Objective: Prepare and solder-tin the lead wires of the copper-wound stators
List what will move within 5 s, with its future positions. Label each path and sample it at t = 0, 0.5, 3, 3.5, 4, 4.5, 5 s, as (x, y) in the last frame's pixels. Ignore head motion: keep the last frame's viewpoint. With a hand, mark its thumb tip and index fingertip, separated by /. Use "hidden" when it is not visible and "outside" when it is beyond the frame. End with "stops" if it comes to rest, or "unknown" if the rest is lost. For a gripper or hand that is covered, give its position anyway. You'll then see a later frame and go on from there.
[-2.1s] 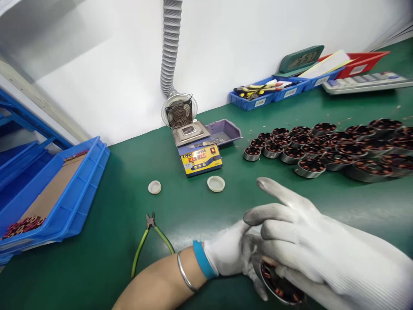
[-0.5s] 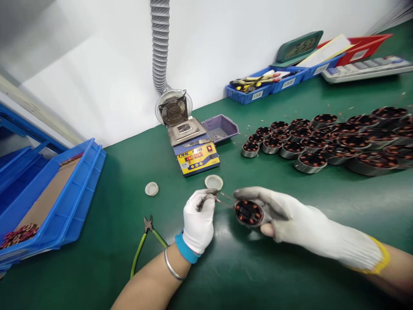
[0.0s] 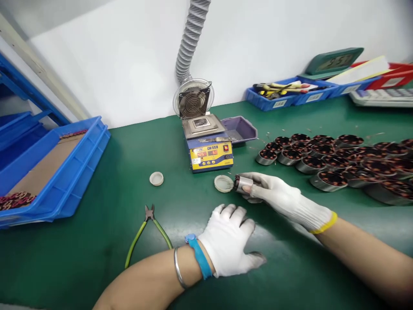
copper-wound stator: (243, 184) (249, 170) hidden hidden hidden hidden hidden
copper-wound stator: hidden hidden hidden hidden hidden (262, 223) (250, 241)
left hand: (267, 263)/(252, 227) (272, 263)/(253, 226) (246, 233)/(235, 209) unknown
right hand: (234, 187)/(234, 177) (242, 174)/(242, 163) unknown

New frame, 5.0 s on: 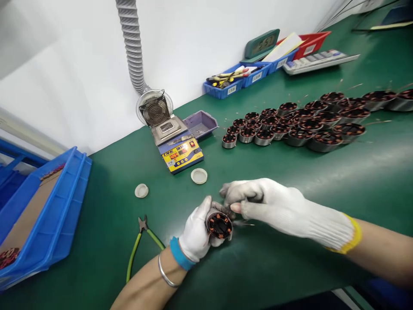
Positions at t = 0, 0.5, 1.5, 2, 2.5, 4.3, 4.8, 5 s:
copper-wound stator: (219, 226) (228, 241) (215, 218) (228, 226) (221, 226) (239, 266) (233, 236) (237, 235)
left hand: (215, 191)/(229, 217) (213, 191)/(233, 216) (204, 187)/(218, 208) (226, 214)/(237, 224) (216, 194)/(222, 207) (241, 234)/(224, 233) (214, 206)/(225, 218) (209, 193)/(230, 212)
right hand: (225, 207)/(228, 215) (233, 224)/(226, 239) (232, 208)/(228, 205) (230, 206)/(231, 214) (218, 217)/(222, 221) (235, 236)/(239, 252) (241, 228)/(243, 243) (236, 221)/(238, 233)

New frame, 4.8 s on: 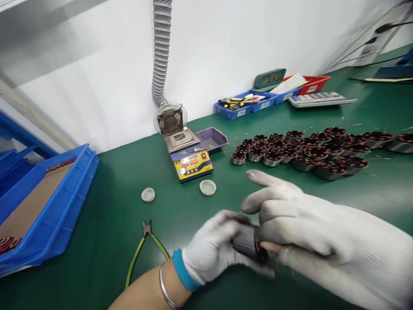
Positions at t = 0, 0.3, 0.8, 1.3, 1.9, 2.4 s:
copper-wound stator: (250, 243) (252, 244) (242, 227) (254, 222) (226, 181) (225, 173)
left hand: (233, 212)/(240, 226) (224, 201)/(243, 223) (255, 222)/(239, 215) (218, 195)/(213, 212) (244, 240)/(225, 242) (246, 237)/(227, 239)
right hand: (259, 235)/(262, 250) (253, 229)/(255, 241) (258, 229)/(253, 205) (252, 231)/(239, 210) (225, 189)/(218, 175) (219, 180)/(218, 169)

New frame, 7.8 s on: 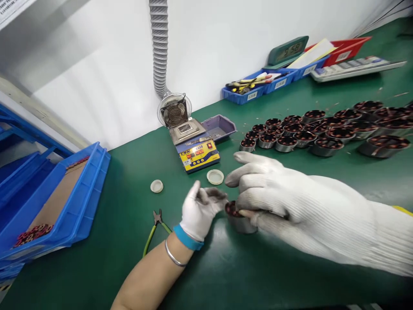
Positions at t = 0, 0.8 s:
copper-wound stator: (241, 217) (225, 208)
left hand: (201, 177)/(211, 198) (219, 185)/(224, 195)
right hand: (245, 206)/(242, 217) (225, 206)/(223, 207)

